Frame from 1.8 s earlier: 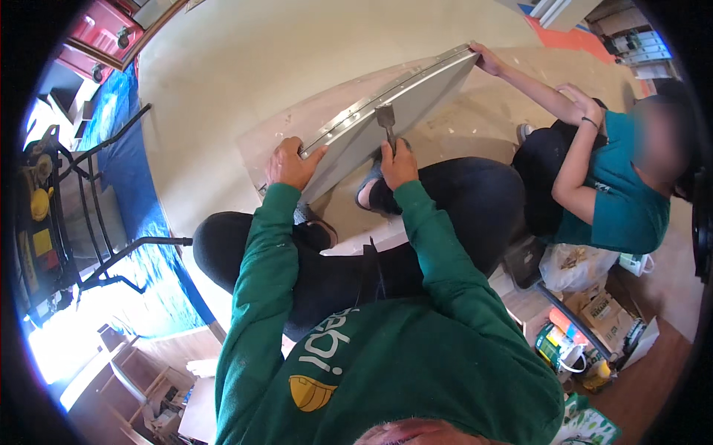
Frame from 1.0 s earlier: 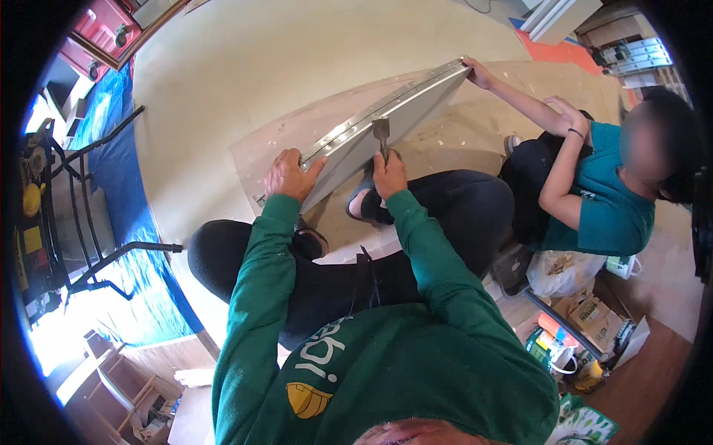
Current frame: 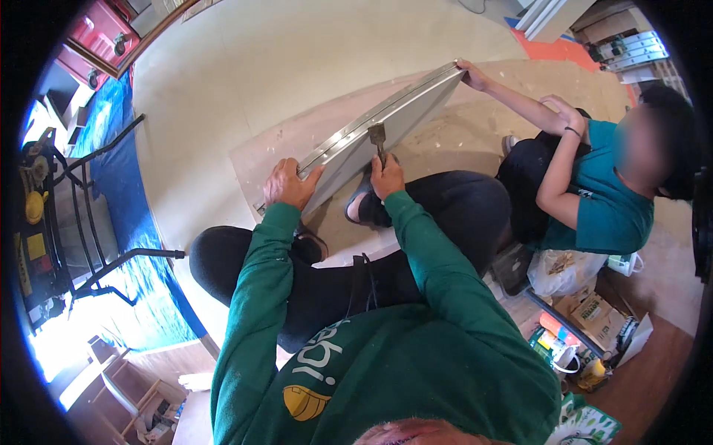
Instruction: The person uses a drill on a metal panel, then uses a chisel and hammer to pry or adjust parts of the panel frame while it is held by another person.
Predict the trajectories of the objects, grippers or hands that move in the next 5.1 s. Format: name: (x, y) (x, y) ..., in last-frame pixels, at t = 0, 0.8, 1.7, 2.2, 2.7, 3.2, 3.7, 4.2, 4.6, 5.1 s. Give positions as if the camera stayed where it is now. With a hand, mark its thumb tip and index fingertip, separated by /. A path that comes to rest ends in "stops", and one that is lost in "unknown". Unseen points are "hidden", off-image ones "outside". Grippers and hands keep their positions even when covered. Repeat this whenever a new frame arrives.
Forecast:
wide flat chisel: (380, 147) (380, 147) (381, 141) (374, 142) (389, 142) (382, 129) (382, 146) (386, 145) stops
left hand: (322, 169)/(297, 175) (320, 173)/(295, 178) (314, 172)/(290, 176) (309, 171)/(285, 176) (308, 173)/(282, 175) (304, 169)/(279, 160) (319, 165)/(290, 170) (324, 167)/(296, 171) (330, 166)/(300, 171) (330, 165)/(306, 169)
right hand: (374, 156)/(379, 161) (376, 159)/(383, 163) (381, 152)/(389, 154) (375, 151)/(383, 157) (395, 159)/(405, 154) (386, 149)/(387, 148) (389, 158)/(393, 161) (392, 157)/(397, 157) stops

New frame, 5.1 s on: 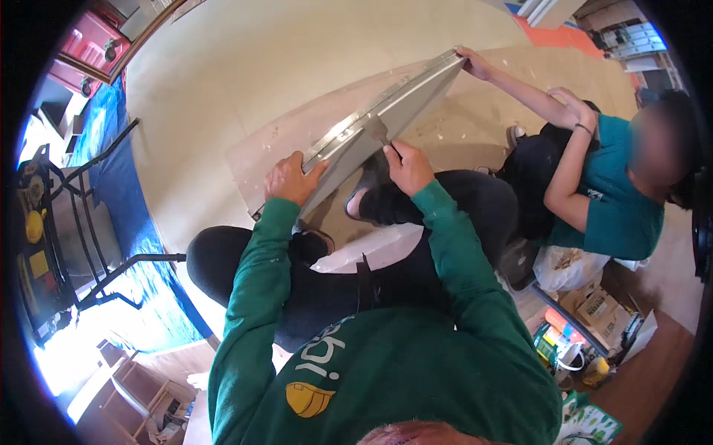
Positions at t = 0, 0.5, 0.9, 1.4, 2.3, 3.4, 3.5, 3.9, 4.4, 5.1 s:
wide flat chisel: (385, 140) (384, 145) (383, 142) (379, 147) (405, 130) (391, 136) (393, 135) (392, 138) (385, 155) (375, 146)
right hand: (388, 149)/(393, 155) (383, 152)/(387, 152) (383, 151)/(390, 153) (376, 151)/(381, 153) (403, 141)/(411, 148) (387, 142)/(393, 148) (387, 138)/(397, 145) (386, 142)/(394, 149) (382, 162)/(392, 170) (375, 152)/(386, 156)

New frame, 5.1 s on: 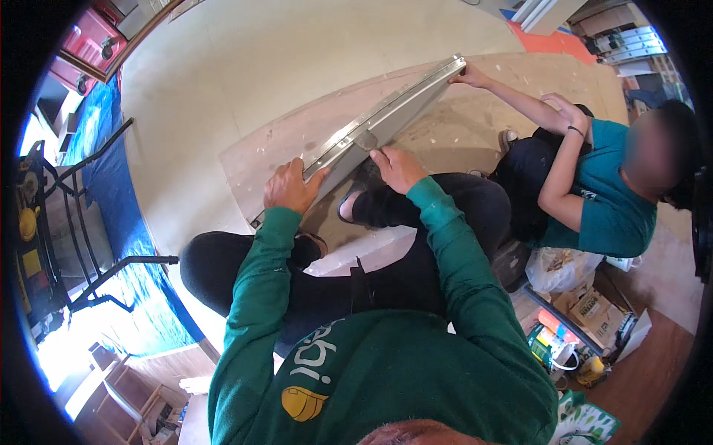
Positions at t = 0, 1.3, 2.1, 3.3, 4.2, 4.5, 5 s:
metal-framed gray panel: (368, 131) (367, 133) (373, 130) (377, 128) (362, 131) (360, 136) (354, 142)
wide flat chisel: (373, 149) (383, 148) (360, 147) (361, 146) (342, 161) (329, 172) (336, 173)
left hand: (326, 173)/(301, 174) (323, 170)/(297, 175) (312, 169)/(287, 176) (315, 168)/(288, 175) (303, 177)/(281, 162) (294, 191)/(268, 189) (287, 205)/(266, 193)
right hand: (373, 154)/(384, 159) (377, 155)/(385, 163) (360, 154)/(366, 163) (360, 150)/(365, 158) (340, 169)/(347, 176) (325, 178)/(332, 181) (329, 179)/(339, 184)

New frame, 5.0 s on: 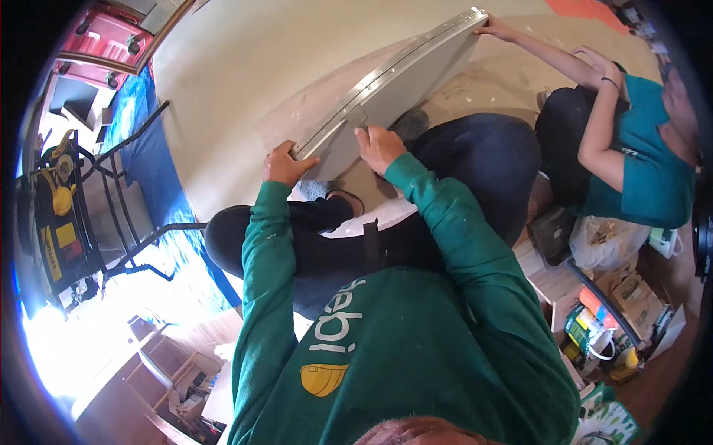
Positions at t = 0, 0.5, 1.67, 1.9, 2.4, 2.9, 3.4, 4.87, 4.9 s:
wide flat chisel: (364, 127) (368, 141) (348, 156) (350, 162) (341, 166) (331, 157) (329, 163) (355, 143) (354, 144)
left hand: (317, 161)/(297, 152) (320, 162)/(300, 150) (289, 159)/(286, 157) (310, 165)/(298, 152) (311, 167)/(300, 152) (306, 164)/(294, 150) stops
right hand: (357, 132)/(369, 138) (363, 148)/(373, 152) (352, 172)/(355, 162) (355, 176)/(358, 165) (346, 177)/(350, 171) (333, 168)/(336, 163) (328, 174)/(332, 176) (351, 153)/(352, 160) (351, 153)/(353, 160)

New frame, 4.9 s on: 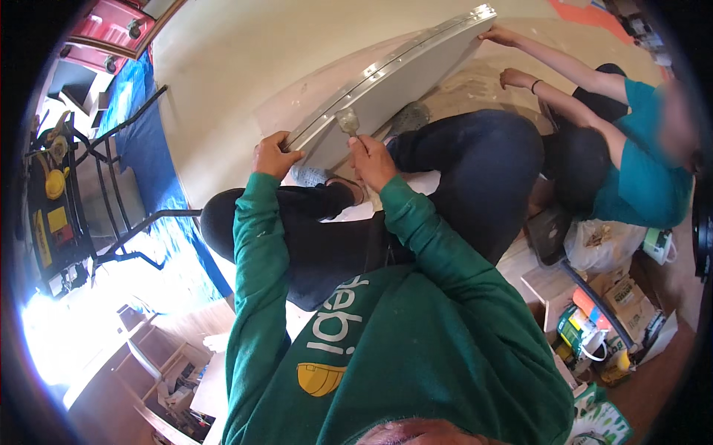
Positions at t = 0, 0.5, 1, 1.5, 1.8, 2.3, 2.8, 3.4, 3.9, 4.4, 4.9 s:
metal-framed gray panel: (379, 95) (379, 93) (378, 92) (374, 94) (396, 88) (402, 81) (380, 94) stops
wide flat chisel: (354, 133) (359, 124) (354, 129) (350, 130) (355, 131) (358, 122) (358, 129) (356, 129) (344, 147) (338, 146) (333, 145)
right hand: (351, 142)/(352, 150) (358, 130)/(363, 134) (352, 138)/(356, 150) (349, 140)/(351, 152) (358, 145)/(363, 145) (356, 132)/(360, 135) (353, 136)/(358, 147) (352, 133)/(360, 151) (343, 151)/(351, 156) (332, 151)/(336, 166) (328, 147)/(332, 165)

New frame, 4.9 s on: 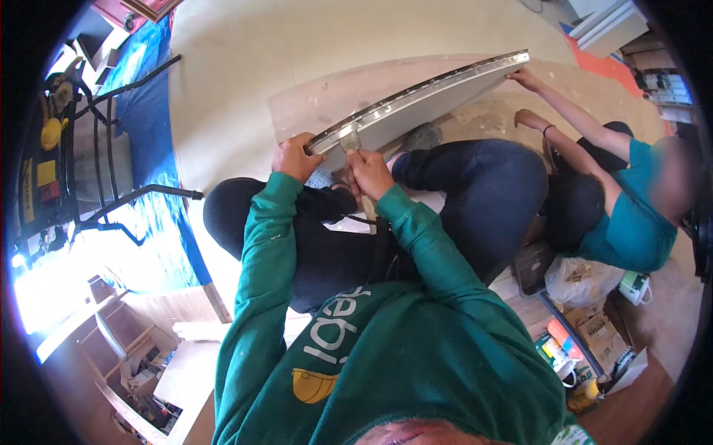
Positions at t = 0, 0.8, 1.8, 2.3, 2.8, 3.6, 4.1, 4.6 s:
left hand: (323, 158)/(317, 141) (322, 157)/(316, 142) (320, 157)/(313, 143) (321, 157)/(312, 144) (320, 161)/(312, 147) (321, 166)/(314, 149) (315, 173)/(309, 153) (318, 165)/(311, 148)
right hand: (349, 153)/(348, 171) (352, 153)/(354, 166) (346, 152)/(351, 159) (344, 150)/(352, 157) (340, 146)/(342, 160) (347, 150)/(350, 164) (349, 155)/(355, 164) (353, 156)/(358, 157)

